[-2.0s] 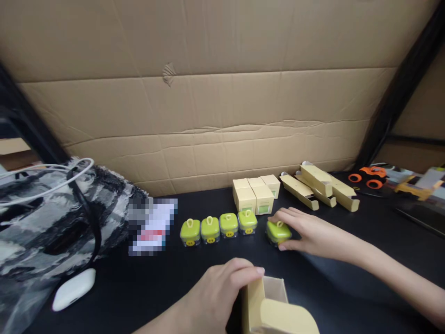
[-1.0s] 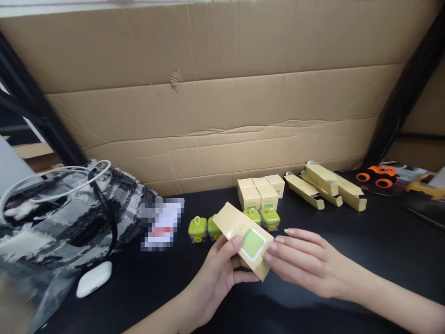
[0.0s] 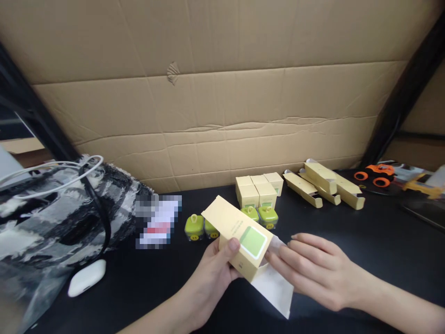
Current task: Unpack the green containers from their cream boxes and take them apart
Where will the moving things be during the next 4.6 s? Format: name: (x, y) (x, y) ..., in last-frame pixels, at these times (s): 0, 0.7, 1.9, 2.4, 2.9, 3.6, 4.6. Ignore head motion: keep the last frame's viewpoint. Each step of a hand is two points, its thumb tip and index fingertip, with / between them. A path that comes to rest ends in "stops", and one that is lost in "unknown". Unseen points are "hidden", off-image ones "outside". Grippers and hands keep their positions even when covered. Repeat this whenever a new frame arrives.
cream cardboard box: (242, 241) (251, 249) (341, 177) (338, 172) stops
cream cardboard box: (267, 194) (267, 194) (267, 194) (275, 199) (278, 260) (243, 255) (237, 231)
left hand: (236, 233)/(250, 234) (249, 244)/(253, 237) (267, 293)/(278, 280) (276, 309)/(279, 291) (266, 292)/(257, 238) (243, 272)/(247, 239) (229, 249)/(237, 264)
right hand: (293, 272)/(269, 261) (286, 280)/(262, 270) (318, 178)/(312, 166) (279, 202)/(276, 194) (305, 266)/(296, 245) (283, 280)/(283, 284) (277, 268)/(267, 272)

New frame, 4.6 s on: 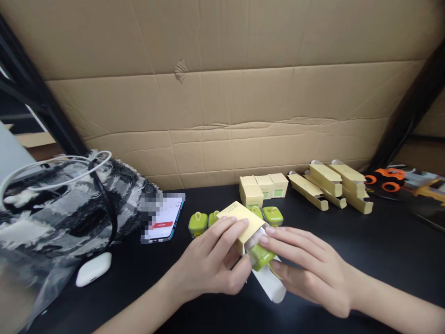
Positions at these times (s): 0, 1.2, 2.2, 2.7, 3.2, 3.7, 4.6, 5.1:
cream cardboard box: (243, 230) (236, 221) (247, 241) (256, 258) (393, 163) (381, 189) (394, 191) (394, 191)
green lidded container: (261, 253) (290, 216) stops
cream cardboard box: (252, 196) (252, 196) (252, 196) (252, 196) (252, 196) (252, 196) (266, 181) (256, 257)
left hand: (234, 247)/(241, 263) (234, 231)/(216, 209) (241, 227)/(249, 227) (242, 229)/(250, 228) (263, 257)/(267, 270) (266, 264)/(267, 275) (253, 260)/(263, 252) (258, 274)/(256, 232)
right hand: (281, 269)/(272, 272) (288, 206)/(288, 209) (295, 274)/(270, 276) (295, 287)/(268, 272) (382, 163)/(390, 157) (351, 185)/(362, 165) (268, 189)/(272, 172) (272, 267)/(273, 255)

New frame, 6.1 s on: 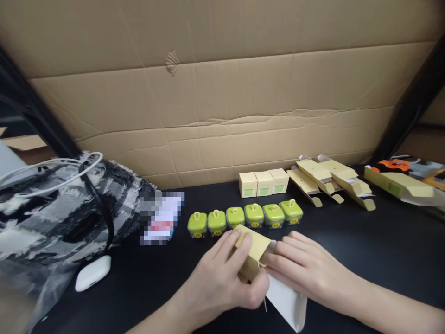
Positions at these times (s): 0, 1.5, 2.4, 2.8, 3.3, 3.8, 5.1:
cream cardboard box: (254, 254) (250, 245) (250, 271) (249, 270) (249, 271) (251, 274) (234, 242)
green container lid with loop: hidden (289, 254) (289, 254) (288, 265) (315, 191) (311, 198) (310, 207)
clear container base: hidden (269, 267) (308, 209) (310, 215) stops
left hand: (241, 255)/(250, 271) (239, 257)/(247, 271) (248, 289)/(235, 254) (248, 285)/(234, 252) (246, 290)/(236, 252) (254, 299)/(237, 254) (235, 251)/(240, 231)
right hand: (270, 264)/(262, 259) (276, 272)/(262, 260) (313, 209)/(310, 209) (294, 302)/(275, 274) (321, 200)/(305, 183) (316, 206)/(299, 192) (276, 276)/(252, 271)

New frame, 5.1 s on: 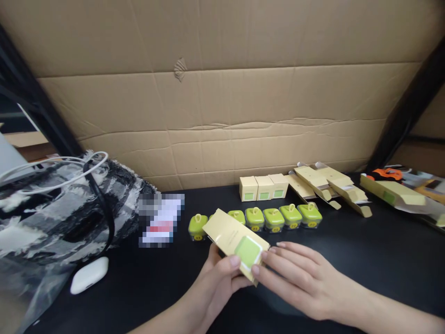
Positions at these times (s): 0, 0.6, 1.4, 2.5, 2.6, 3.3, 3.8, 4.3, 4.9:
cream cardboard box: (238, 244) (243, 247) (332, 185) (399, 197) stops
cream cardboard box: (279, 186) (279, 186) (279, 186) (279, 186) (280, 184) (255, 257) (251, 263) (249, 263) (234, 236)
left hand: (239, 253)/(242, 234) (241, 244)/(245, 240) (245, 257)/(254, 271) (254, 262)/(250, 279) (254, 263)/(250, 280) (250, 279)/(239, 236) (242, 282)/(247, 247) (246, 286)/(259, 289) (227, 248)/(216, 224)
right hand: (280, 278)/(256, 273) (294, 324)/(275, 317) (347, 202)/(333, 185) (292, 181)/(287, 171) (279, 181)/(274, 173) (271, 267)/(263, 243) (289, 296)/(282, 289) (270, 271)/(261, 266) (295, 225)/(290, 230)

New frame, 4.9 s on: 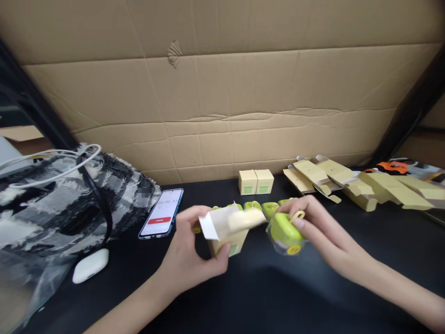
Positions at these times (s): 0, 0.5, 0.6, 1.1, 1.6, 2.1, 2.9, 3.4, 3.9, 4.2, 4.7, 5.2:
cream cardboard box: (229, 230) (235, 237) (240, 246) (235, 242) (233, 255) (195, 198) (211, 192) (216, 190) stops
green lidded container: (286, 233) (267, 241) (267, 241) (267, 241) (267, 241) (267, 241) (267, 241) (270, 253) (186, 251) (188, 237) stops
cream cardboard box: (264, 182) (264, 182) (264, 182) (264, 182) (264, 182) (264, 182) (264, 182) (264, 182) (263, 182) (263, 181) (262, 257) (261, 270)
left hand: (223, 242)/(211, 218) (230, 231)/(222, 220) (235, 237)/(229, 224) (238, 240)/(250, 235) (236, 234)/(236, 228) (178, 203)/(190, 197) (266, 299)/(251, 234) (279, 273)/(265, 229) (185, 257)/(196, 237) (188, 247)/(190, 211) (254, 276)/(256, 227) (241, 283)/(257, 233)
right hand: (292, 219)/(288, 225) (272, 267)/(263, 255) (273, 271)/(259, 269) (288, 279)/(266, 273) (268, 312)/(261, 279) (211, 229)/(203, 184) (212, 196)/(209, 190) (261, 239)/(255, 231) (253, 179)/(250, 170) (247, 175)/(245, 168) (269, 268)/(263, 236) (269, 269)/(266, 245)

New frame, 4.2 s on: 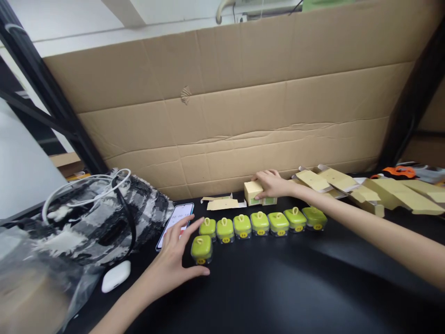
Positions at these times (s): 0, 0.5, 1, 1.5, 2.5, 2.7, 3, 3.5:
cream cardboard box: (268, 192) (269, 259) (268, 267) (259, 260) (250, 241) (250, 242) (258, 245) (259, 248)
green container lid with loop: hidden hidden hidden (261, 274) (271, 262) (271, 266) (304, 233) (297, 261)
clear container base: hidden hidden hidden hidden hidden hidden (253, 252) (267, 271)
left hand: (202, 257)/(203, 222) (264, 283)/(261, 233) (253, 291)/(262, 239) (256, 286)/(261, 266) (241, 254)/(247, 259) (243, 254)/(248, 262) (240, 250)/(246, 262) (245, 266)/(262, 250)
right hand: (253, 188)/(251, 180) (277, 274)/(269, 242) (278, 275)/(272, 250) (300, 302)/(286, 285) (289, 266)/(290, 272) (288, 270)/(287, 272) (306, 212)/(303, 220) (282, 269)/(269, 267)

